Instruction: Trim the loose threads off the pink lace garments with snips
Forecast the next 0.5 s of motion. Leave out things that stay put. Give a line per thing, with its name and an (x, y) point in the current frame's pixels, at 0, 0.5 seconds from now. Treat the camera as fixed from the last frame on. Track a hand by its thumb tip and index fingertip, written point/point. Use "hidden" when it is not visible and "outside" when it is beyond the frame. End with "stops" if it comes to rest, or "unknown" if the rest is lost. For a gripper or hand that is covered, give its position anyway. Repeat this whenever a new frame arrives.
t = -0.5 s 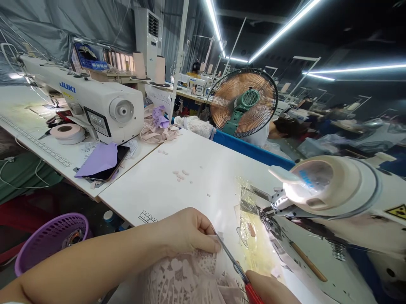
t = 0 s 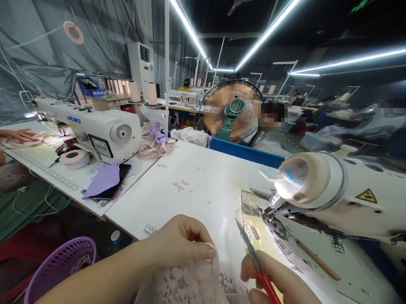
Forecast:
pink lace garment: (189, 285) outside
left hand: (221, 257)/(211, 254) (212, 285)/(202, 278)

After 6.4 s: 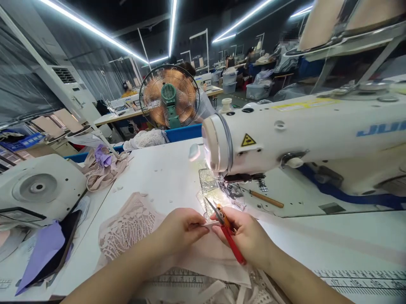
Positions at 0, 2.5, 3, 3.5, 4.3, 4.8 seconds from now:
red and orange handled scissors: (226, 230) hidden hidden (271, 274) (284, 302) (252, 270)
pink lace garment: (181, 258) outside outside outside outside outside
left hand: (213, 233)/(207, 235) (141, 299)/(135, 296) (143, 302)/(146, 288) (139, 254)/(148, 253) (234, 289)/(241, 296) (202, 278)/(198, 299)

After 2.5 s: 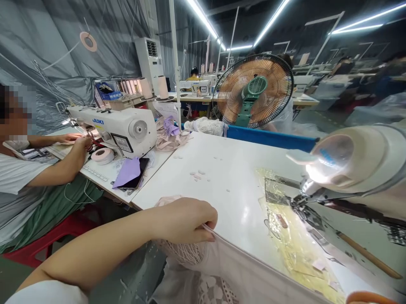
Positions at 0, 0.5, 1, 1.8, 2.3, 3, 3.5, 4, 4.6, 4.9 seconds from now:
red and orange handled scissors: hidden hidden outside outside (347, 295) (343, 292) (349, 291) (367, 294) (348, 294) (355, 298)
pink lace garment: (219, 269) (227, 268) (249, 263) (234, 240) (225, 233) (222, 233) (226, 234) (236, 244) (233, 245) (233, 243)
left hand: (211, 240)/(208, 235) (220, 243)/(222, 235) (212, 209)/(217, 213) (358, 295)/outside (318, 263)/(310, 275) (320, 253)/(293, 259) (337, 255)/(294, 255) (350, 270)/(342, 283) (353, 273)/(333, 279) (353, 268)/(323, 275)

